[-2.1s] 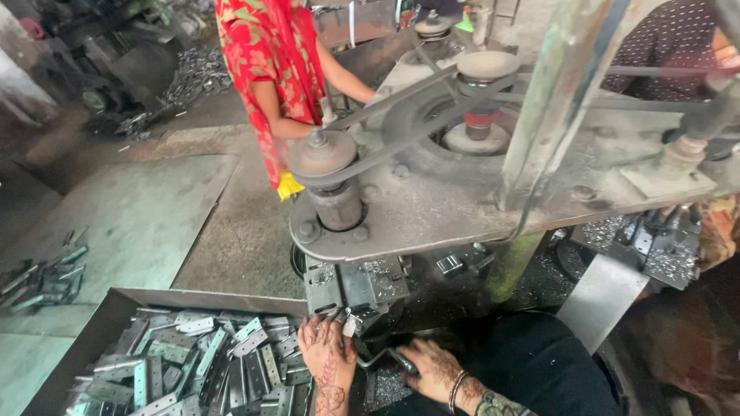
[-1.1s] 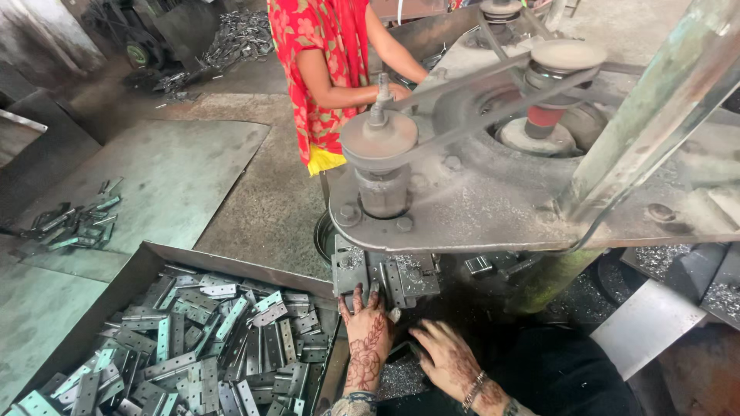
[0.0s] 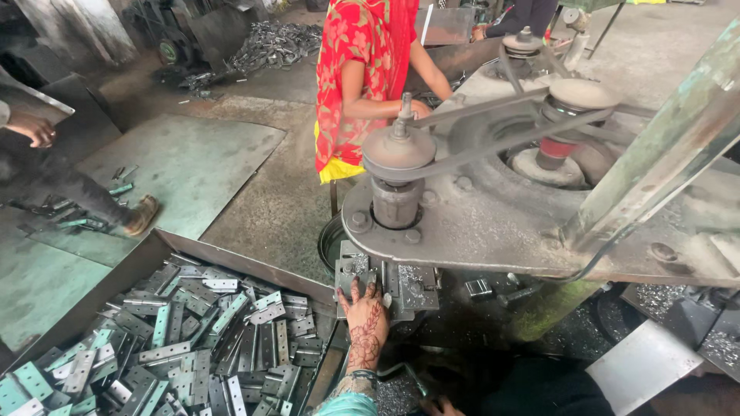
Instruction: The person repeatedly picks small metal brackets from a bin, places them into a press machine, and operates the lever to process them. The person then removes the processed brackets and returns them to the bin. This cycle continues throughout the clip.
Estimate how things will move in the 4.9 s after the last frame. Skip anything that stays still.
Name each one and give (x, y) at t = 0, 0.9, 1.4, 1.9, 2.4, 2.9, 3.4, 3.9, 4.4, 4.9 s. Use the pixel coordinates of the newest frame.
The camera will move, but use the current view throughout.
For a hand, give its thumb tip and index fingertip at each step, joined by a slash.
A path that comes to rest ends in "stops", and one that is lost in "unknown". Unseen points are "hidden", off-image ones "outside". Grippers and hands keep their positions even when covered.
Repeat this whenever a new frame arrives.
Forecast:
bent metal lever handle: (412, 372) (413, 357) (414, 364) (413, 362) (411, 361) (413, 353) (417, 366) (407, 354) stops
metal hinge bracket: (376, 277) (381, 267) (378, 266) (378, 264) (377, 269) (379, 262) (378, 263) hidden hidden hidden
left hand: (384, 299)/(379, 284) (385, 297)/(382, 284) (384, 298)/(382, 279) (386, 300)/(380, 281) (390, 296)/(378, 282) (386, 293)/(381, 277) (383, 293)/(379, 274) (353, 350)/(341, 320) (363, 397)/(356, 397) (353, 394)/(356, 381)
right hand: (427, 414)/(424, 383) (430, 411)/(426, 377) (433, 403)/(424, 386) (434, 410)/(426, 384) (433, 412)/(424, 381) (432, 402)/(424, 371) (436, 415)/(431, 386) (425, 398)/(418, 365) (431, 378)/(412, 358) (435, 378)/(419, 362)

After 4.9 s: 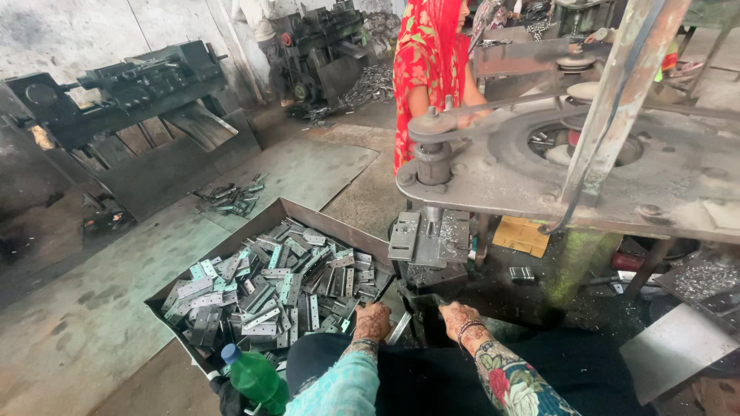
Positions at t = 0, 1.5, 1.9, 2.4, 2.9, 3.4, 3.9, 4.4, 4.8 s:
left hand: (385, 323)/(389, 317) (373, 337)/(367, 330) (361, 333)/(360, 330) (280, 198)/(290, 188) (306, 214)/(318, 205) (341, 246)/(347, 241) (352, 296)/(353, 289) (338, 278)/(341, 271) (326, 276)/(331, 263)
right hand: (452, 322)/(441, 312) (442, 327)/(437, 302) (436, 327)/(436, 302) (414, 320)/(413, 294) (343, 342)/(344, 307) (371, 342)/(353, 330) (372, 321)/(369, 318) (384, 311)/(383, 300) (386, 307)/(381, 295)

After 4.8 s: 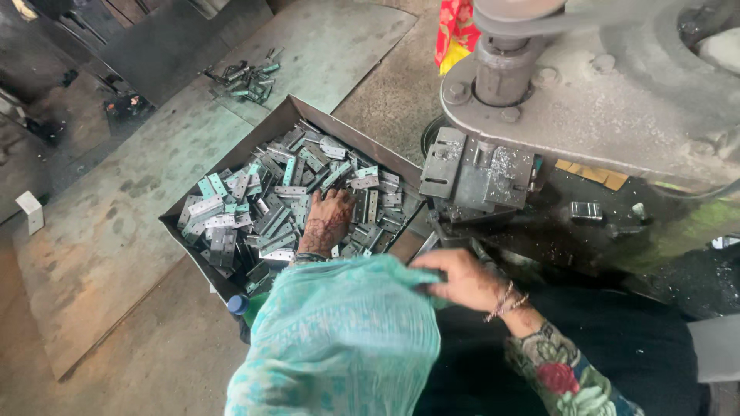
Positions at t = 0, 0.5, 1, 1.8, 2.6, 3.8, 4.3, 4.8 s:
left hand: (349, 214)/(355, 196) (329, 209)/(323, 183) (329, 225)/(325, 204) (329, 231)/(330, 210) (276, 247)/(272, 213) (334, 251)/(336, 240) (358, 267)/(365, 259) (358, 269)/(361, 262)
right hand: (424, 284)/(418, 266) outside/(366, 386) (348, 365)/(345, 346) (383, 291)/(381, 289) outside (394, 390)/(385, 383) (390, 337)/(387, 325) (452, 300)/(448, 272)

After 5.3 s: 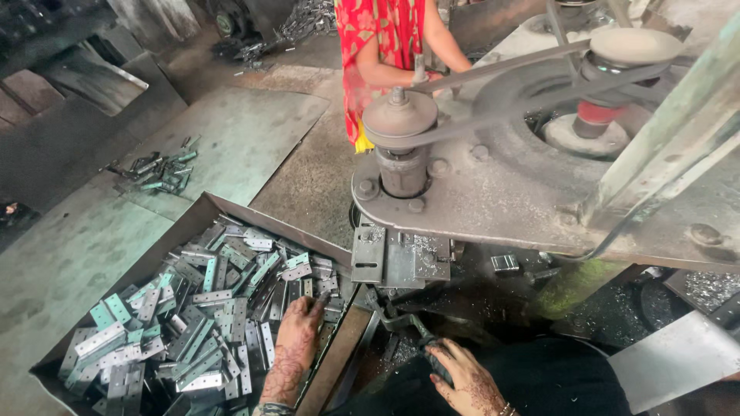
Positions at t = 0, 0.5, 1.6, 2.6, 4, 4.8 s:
metal hinge bracket: (320, 302) (387, 263) (391, 248) (390, 237) (382, 285) (398, 270)
left hand: (310, 324)/(322, 299) (394, 305)/(399, 288) (389, 279)/(392, 262) (392, 256)/(394, 248) (376, 303)/(377, 281) (374, 296)/(369, 266)
right hand: (432, 379)/(431, 348) (428, 377)/(426, 343) (426, 373)/(431, 336) (436, 392)/(438, 348) (422, 379)/(423, 342) (415, 289)/(407, 277)

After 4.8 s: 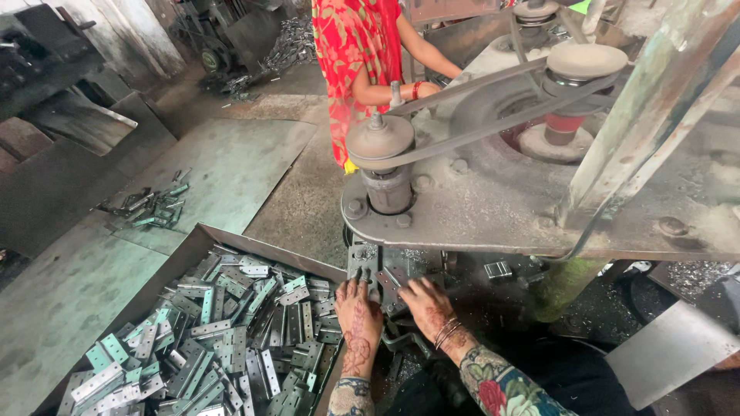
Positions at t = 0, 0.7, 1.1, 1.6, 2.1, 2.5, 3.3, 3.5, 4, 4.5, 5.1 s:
metal hinge bracket: (393, 280) (386, 265) (385, 259) (385, 258) (388, 257) (388, 254) (372, 260) hidden hidden hidden hidden
metal hinge bracket: hidden hidden hidden hidden hidden hidden hidden hidden hidden (310, 365) (383, 276)
left hand: (371, 307)/(364, 278) (392, 289)/(389, 274) (391, 287)/(389, 270) (387, 282)/(389, 267) (387, 278)/(389, 262) (385, 266)/(387, 252) (379, 284)/(377, 265) (324, 337)/(321, 311) (301, 383)/(298, 366) (304, 378)/(304, 362) (385, 305)/(393, 288)
right hand: (412, 296)/(403, 285) (436, 398)/(429, 358) (431, 390)/(428, 361) (429, 384)/(425, 358) (439, 392)/(429, 359) (438, 395)/(429, 365) (437, 386)/(431, 357) (434, 379)/(430, 352) (430, 381)/(428, 355) (429, 375)/(427, 350) (428, 382)/(426, 355)

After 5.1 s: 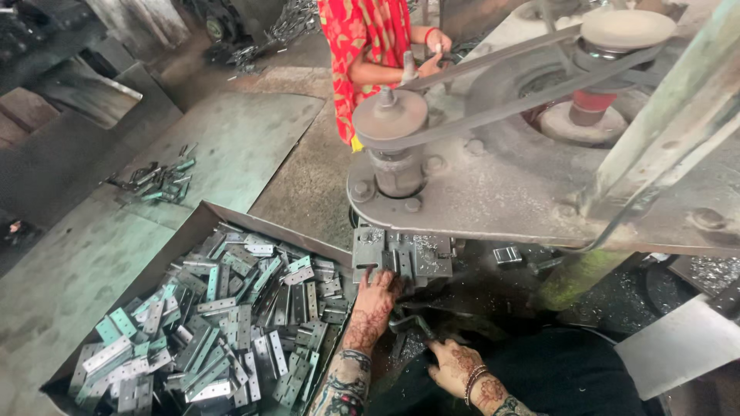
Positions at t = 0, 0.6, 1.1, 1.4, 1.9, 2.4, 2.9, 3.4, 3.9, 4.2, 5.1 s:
bent metal lever handle: (421, 325) (423, 325) (427, 333) (423, 330) (424, 325) (425, 328) (426, 332) (430, 330) (430, 339) (427, 331) (421, 321)
metal hinge bracket: (390, 263) (394, 250) (396, 249) (391, 247) (395, 247) (395, 244) (395, 245) (395, 238) (396, 241) (396, 238) (397, 267)
left hand: (392, 293)/(399, 276) (399, 283)/(403, 264) (397, 278)/(405, 258) (394, 279)/(402, 260) (397, 266)/(395, 256) (394, 261)/(395, 249) (395, 257)/(395, 248) (395, 258)/(395, 245) (394, 251)/(396, 238) (395, 252)/(395, 239) (383, 294)/(378, 275)
right hand: (432, 370)/(431, 344) (432, 373)/(432, 348) (437, 384)/(434, 354) (439, 376)/(432, 352) (435, 368)/(431, 348) (438, 375)/(433, 348) (439, 381)/(433, 352) (443, 386)/(435, 359) (445, 391)/(439, 364) (436, 380)/(434, 357) (431, 334)/(432, 304)

